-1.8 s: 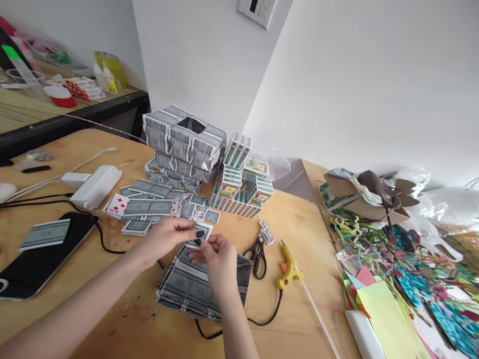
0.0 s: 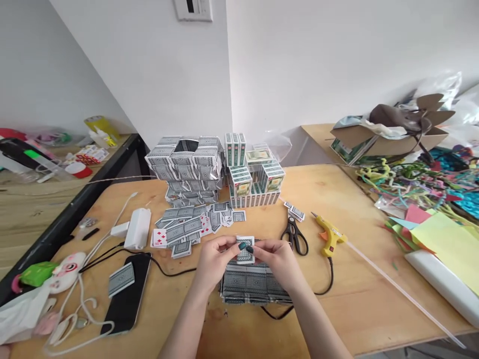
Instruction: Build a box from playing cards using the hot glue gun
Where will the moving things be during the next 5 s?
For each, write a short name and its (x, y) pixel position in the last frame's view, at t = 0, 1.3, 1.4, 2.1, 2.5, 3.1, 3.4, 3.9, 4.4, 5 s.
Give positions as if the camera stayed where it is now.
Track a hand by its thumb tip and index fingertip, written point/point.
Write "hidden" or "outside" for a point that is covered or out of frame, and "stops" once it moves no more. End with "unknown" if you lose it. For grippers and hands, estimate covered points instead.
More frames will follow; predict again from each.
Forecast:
small folded playing card piece: (245, 249) (245, 249) (245, 249) (246, 248) (248, 248) (246, 242) (247, 252) (250, 249) (247, 233) (239, 236)
left hand: (244, 245)/(244, 242) (240, 239)/(241, 244) (240, 239)/(241, 245) (238, 234)/(238, 248) (239, 236)/(239, 249) (235, 234)/(242, 248) (242, 258)/(234, 277) (228, 253)/(232, 248) (224, 245)/(230, 239) (224, 244)/(230, 239)
right hand: (250, 249)/(246, 252) (249, 249)/(250, 255) (249, 249)/(250, 255) (250, 248)/(250, 251) (251, 249)/(250, 250) (252, 245)/(251, 245) (252, 259)/(250, 247) (260, 250)/(256, 251) (256, 233)/(253, 233) (249, 234)/(245, 236)

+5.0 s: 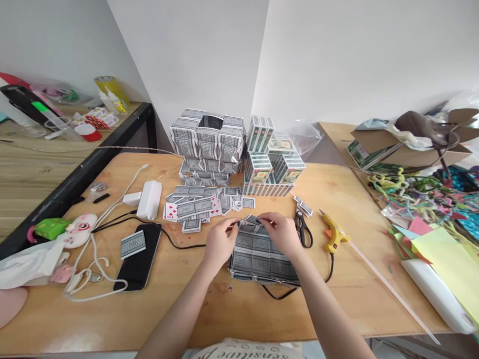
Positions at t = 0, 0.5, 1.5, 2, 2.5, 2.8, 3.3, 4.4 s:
right hand: (262, 220)/(257, 221) (266, 217)/(262, 218) (261, 220)/(254, 219) (261, 218)/(254, 218) (257, 221)/(250, 221) (255, 222)/(250, 220) (258, 224)/(247, 220) (262, 221)/(256, 220)

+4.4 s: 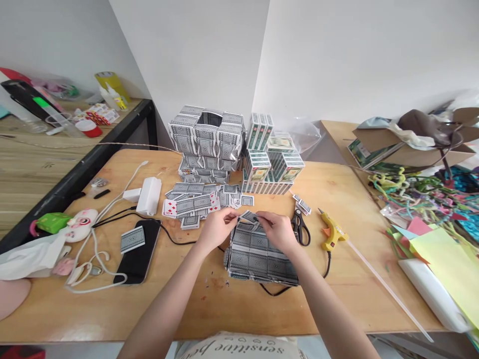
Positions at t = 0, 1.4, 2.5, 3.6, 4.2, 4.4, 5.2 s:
left hand: (238, 220)/(242, 217) (229, 221)/(234, 217) (234, 224)/(237, 214) (236, 240)/(236, 210) stops
right hand: (260, 218)/(254, 217) (259, 218)/(252, 219) (254, 222)/(249, 221) (248, 223)/(250, 226) (246, 224)/(243, 224) (252, 226)/(245, 224) (264, 224)/(258, 224)

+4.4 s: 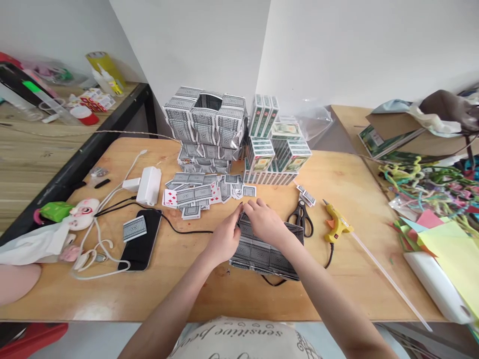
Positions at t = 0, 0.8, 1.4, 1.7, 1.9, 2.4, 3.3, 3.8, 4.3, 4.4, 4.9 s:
left hand: (237, 228)/(243, 204) (237, 227)/(246, 206) (240, 227)/(247, 209) (239, 226)/(247, 211) (238, 226)/(245, 208) (238, 226)/(246, 206) (241, 223)/(249, 210) (241, 223)/(249, 210) (241, 224)/(250, 210) (242, 223)/(250, 210) (251, 220)/(261, 213)
right hand: (253, 217)/(246, 215) (266, 216)/(259, 215) (261, 215)/(256, 211) (256, 215)/(254, 216) (258, 215)/(256, 218) (256, 217)/(254, 219) (258, 218)/(255, 219) (259, 218)/(251, 218) (258, 219)/(251, 217) (256, 220)/(250, 217) (277, 220)/(270, 216)

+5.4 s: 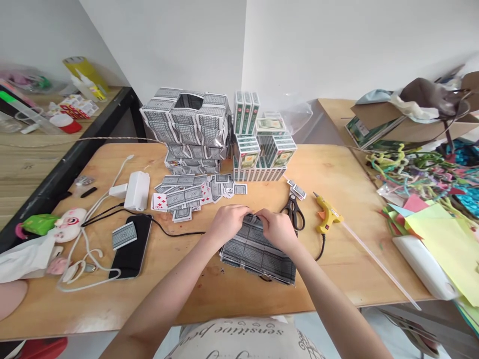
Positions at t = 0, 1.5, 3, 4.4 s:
yellow hot glue gun: (328, 213) (332, 207) (263, 212) (264, 215)
left hand: (243, 213)/(256, 213) (236, 222)/(238, 198) (230, 232)/(237, 213) (231, 232)/(237, 213)
right hand: (262, 216)/(257, 216) (321, 212)/(321, 211) (262, 218)/(267, 220) (261, 221)/(266, 223)

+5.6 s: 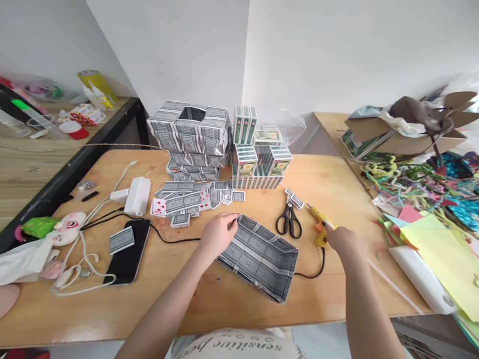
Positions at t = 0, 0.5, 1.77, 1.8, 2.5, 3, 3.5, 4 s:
right hand: (320, 218)/(324, 230) (249, 218)/(241, 221) (253, 223)/(244, 221) (253, 223)/(245, 220) (249, 219)/(244, 217) (250, 222)/(241, 217) stops

